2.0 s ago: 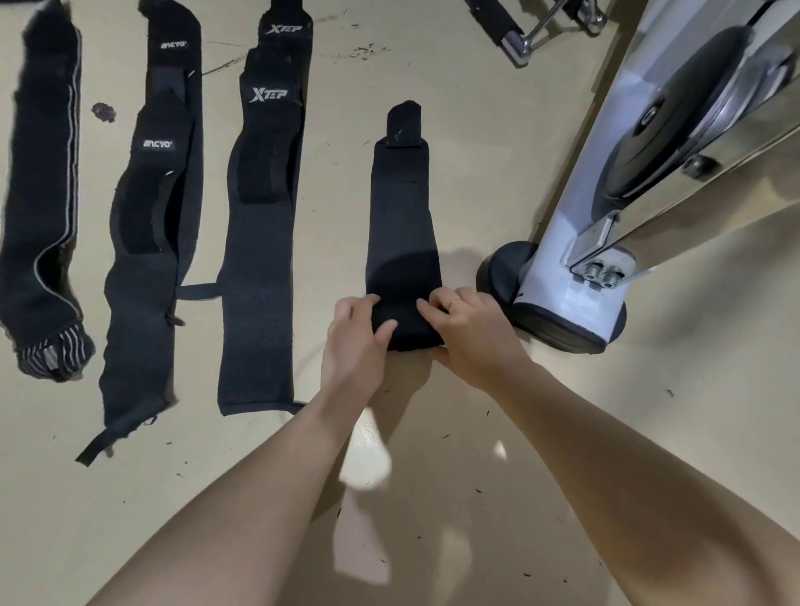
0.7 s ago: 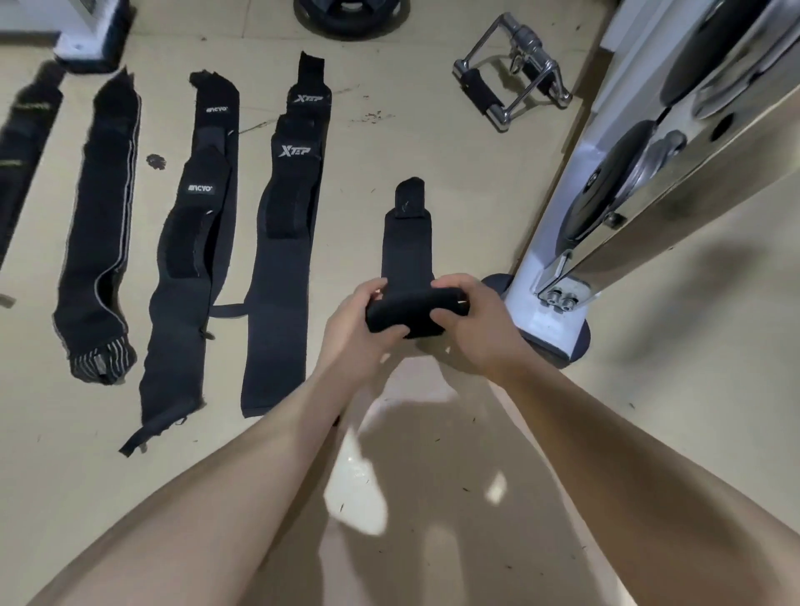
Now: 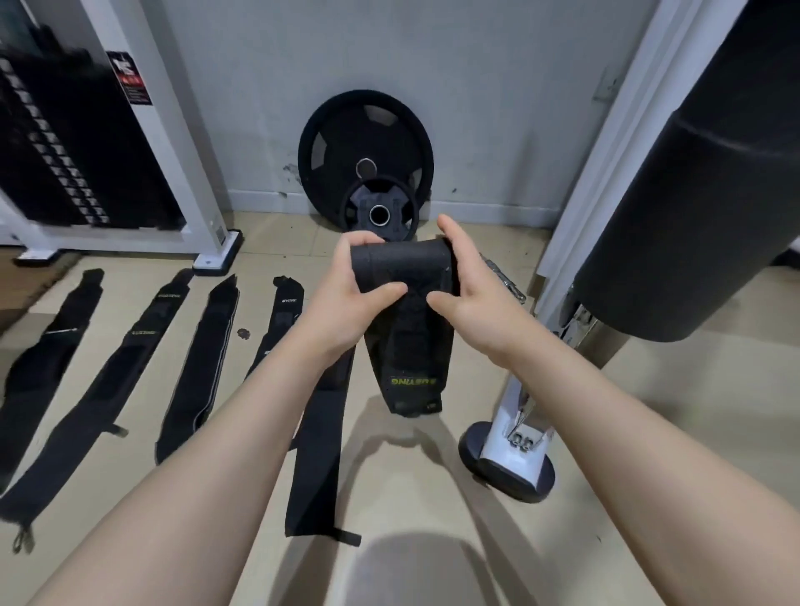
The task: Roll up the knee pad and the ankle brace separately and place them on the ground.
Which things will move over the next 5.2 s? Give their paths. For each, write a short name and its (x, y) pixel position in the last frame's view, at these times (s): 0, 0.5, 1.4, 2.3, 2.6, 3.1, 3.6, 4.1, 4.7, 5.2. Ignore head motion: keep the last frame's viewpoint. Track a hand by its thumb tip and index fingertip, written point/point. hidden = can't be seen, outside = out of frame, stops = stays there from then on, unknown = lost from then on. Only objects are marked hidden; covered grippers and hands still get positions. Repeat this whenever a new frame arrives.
black wraps with yellow XUEYING logo: (408, 300) (411, 298) (422, 283) (421, 248) (414, 240) (411, 242) (424, 271) (414, 272) (409, 278) (414, 260)
left hand: (403, 284)/(389, 243) (392, 278)/(387, 209) (391, 236)/(397, 211) (402, 248)/(415, 240) (406, 237)/(422, 206) (380, 217)/(375, 219) (408, 234)/(386, 146) (391, 228)/(391, 192) (391, 221)/(390, 185) (417, 228)/(411, 206)
right hand: (426, 292)/(429, 212) (443, 236)/(430, 223) (425, 255)/(433, 172) (431, 234)/(436, 194) (430, 226)/(441, 191) (433, 195)/(421, 195) (438, 195)/(413, 216) (411, 269)/(406, 186) (405, 227)/(434, 183) (410, 251)/(420, 213)

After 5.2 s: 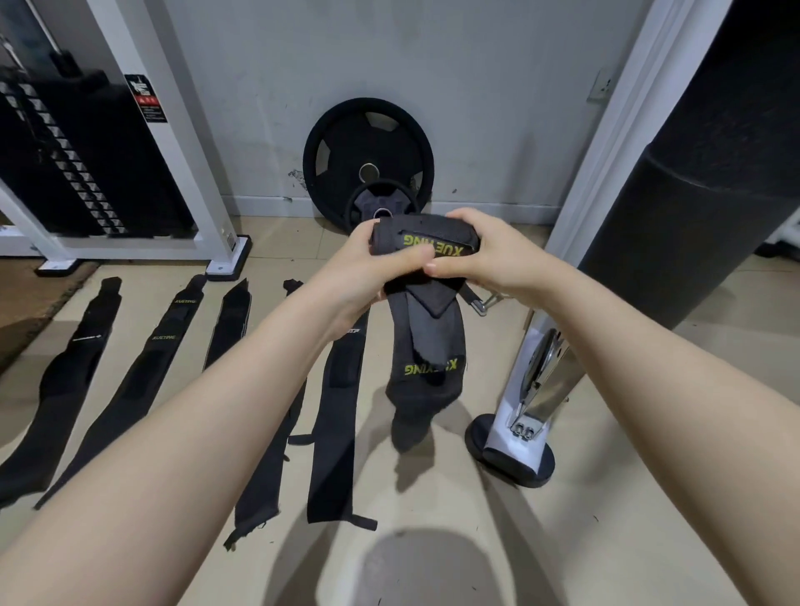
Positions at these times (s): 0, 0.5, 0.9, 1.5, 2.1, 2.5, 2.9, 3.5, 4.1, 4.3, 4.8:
black wraps with yellow XUEYING logo: (425, 275) (412, 270) (419, 264) (411, 267) (410, 269) (418, 277) (424, 279) (421, 278) (393, 283) (383, 294) (312, 292)
left hand: (427, 248)/(421, 229) (406, 256)/(392, 209) (406, 270)/(391, 213) (397, 257)/(386, 218) (400, 239)/(386, 217) (410, 256)/(411, 263) (417, 273)/(410, 255) (425, 268)/(421, 268) (407, 306)/(395, 275) (398, 310)/(382, 282) (336, 300)/(305, 280)
right hand: (421, 267)/(428, 232) (405, 274)/(440, 203) (417, 276)/(428, 232) (413, 291)/(427, 217) (403, 250)/(404, 254) (403, 274)/(412, 246) (410, 269)/(406, 271) (423, 298)/(426, 260) (390, 328)/(399, 263) (377, 350)/(394, 259) (302, 327)/(322, 264)

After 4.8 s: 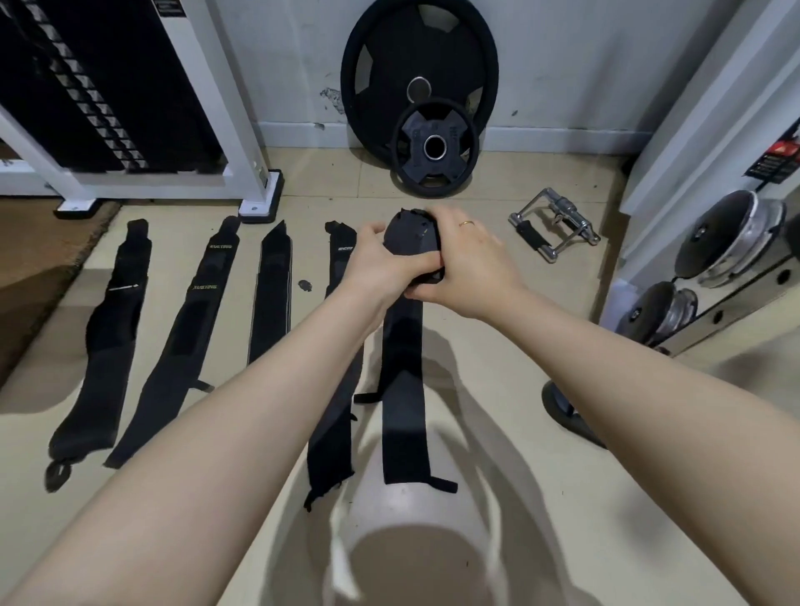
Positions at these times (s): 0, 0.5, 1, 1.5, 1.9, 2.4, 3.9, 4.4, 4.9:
black wraps with yellow XUEYING logo: (412, 242) (472, 244) (503, 332) (512, 340) stops
black wraps with white XTEP logo: (402, 356) (402, 356) (408, 347) (403, 358) (415, 381) (437, 263) (480, 388) (463, 319) (469, 219)
left hand: (447, 252)/(396, 225) (484, 249)/(422, 220) (425, 309)/(408, 297) (398, 361)/(395, 343) (421, 397)/(422, 400) (432, 235)/(436, 210) (465, 347)/(478, 364) (460, 265)/(469, 271) (463, 190)/(444, 159)
right hand: (401, 286)/(421, 205) (465, 267)/(488, 224) (495, 345)/(516, 320) (463, 375)/(458, 364) (434, 420)/(421, 411) (470, 251)/(460, 210) (468, 390)/(472, 396) (488, 269)/(481, 276) (490, 151)/(483, 146)

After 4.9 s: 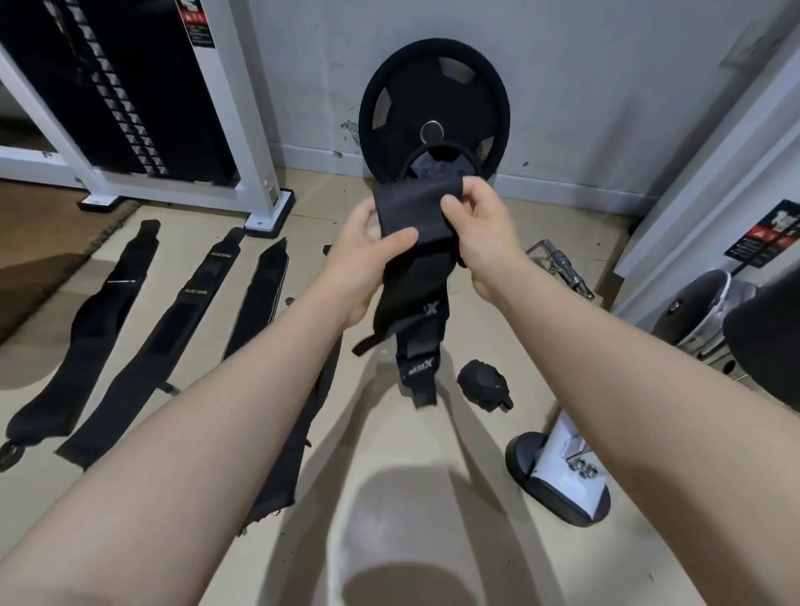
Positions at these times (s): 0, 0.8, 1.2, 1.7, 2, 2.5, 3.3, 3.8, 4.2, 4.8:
black wraps with white XTEP logo: (416, 262) (412, 412) (390, 393) (417, 383) (430, 384) (407, 382) (404, 383) (414, 405) (424, 399) (441, 340)
left hand: (412, 234)/(403, 202) (372, 371)/(367, 362) (358, 373)/(359, 369) (400, 362)/(403, 349) (416, 376)/(416, 358) (391, 366)/(392, 353) (399, 384)/(405, 359) (404, 399)/(427, 383) (422, 393)/(438, 383) (462, 269)/(445, 269)
right hand: (445, 199)/(435, 194) (419, 401)/(423, 380) (422, 431)/(414, 414) (421, 383)/(431, 384) (433, 376)/(460, 360) (426, 408)/(409, 376) (431, 405)/(424, 390) (437, 393)/(411, 391) (427, 408)/(448, 383) (456, 313)/(437, 296)

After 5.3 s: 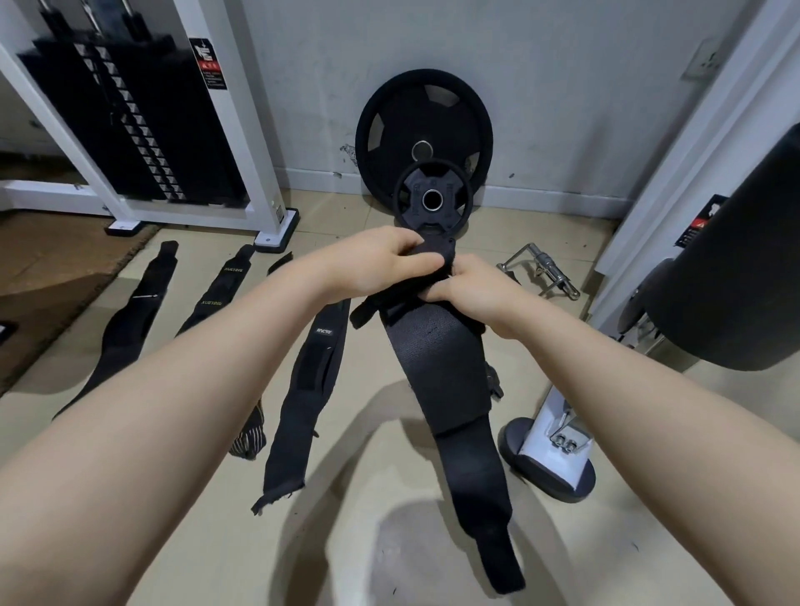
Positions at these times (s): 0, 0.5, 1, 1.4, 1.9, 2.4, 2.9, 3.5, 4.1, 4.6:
black wraps with white XTEP logo: (435, 344) (417, 330) (423, 291) (423, 264) (414, 285) (422, 310) (402, 370) (431, 314) (430, 305) (442, 301)
left hand: (443, 255)/(427, 271) (432, 282)/(421, 263) (431, 211)/(406, 191) (431, 273)/(430, 263) (413, 322)/(419, 295) (415, 287)/(431, 290) (411, 333)/(417, 323) (376, 323)/(438, 358) (432, 254)/(434, 238) (445, 311)/(447, 272)
right hand: (421, 293)/(409, 284) (436, 284)/(407, 268) (444, 199)/(423, 211) (463, 157)/(437, 160) (473, 191)/(481, 162) (462, 213)/(459, 195) (406, 324)/(399, 310) (430, 256)/(422, 256) (435, 308)/(430, 293) (473, 200)/(449, 206)

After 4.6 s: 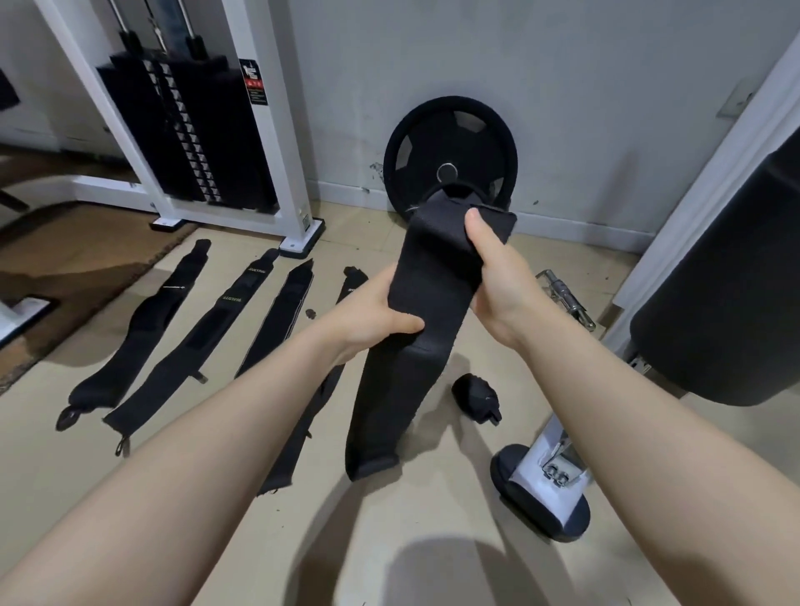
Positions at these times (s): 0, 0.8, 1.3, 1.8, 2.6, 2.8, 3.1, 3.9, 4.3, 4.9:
black wraps with white XTEP logo: (425, 306) (443, 342) (425, 380) (407, 379) (406, 416) (405, 416) (405, 415) (387, 421) (379, 422) (378, 418)
left hand: (428, 317)/(434, 279) (438, 392)/(454, 374) (424, 402)/(431, 405) (395, 345)/(378, 340) (392, 470)/(397, 449) (393, 488)/(406, 471) (390, 522)/(383, 518) (365, 508)/(362, 512) (360, 508)/(374, 514) (353, 511)/(362, 515)
right hand: (457, 210)/(440, 217) (482, 254)/(474, 261) (456, 283)/(453, 287) (441, 307)/(460, 301) (425, 480)/(416, 460) (426, 475)/(423, 462) (440, 525)/(438, 525) (378, 521)/(384, 502) (378, 514)/(384, 513) (372, 509)/(374, 514)

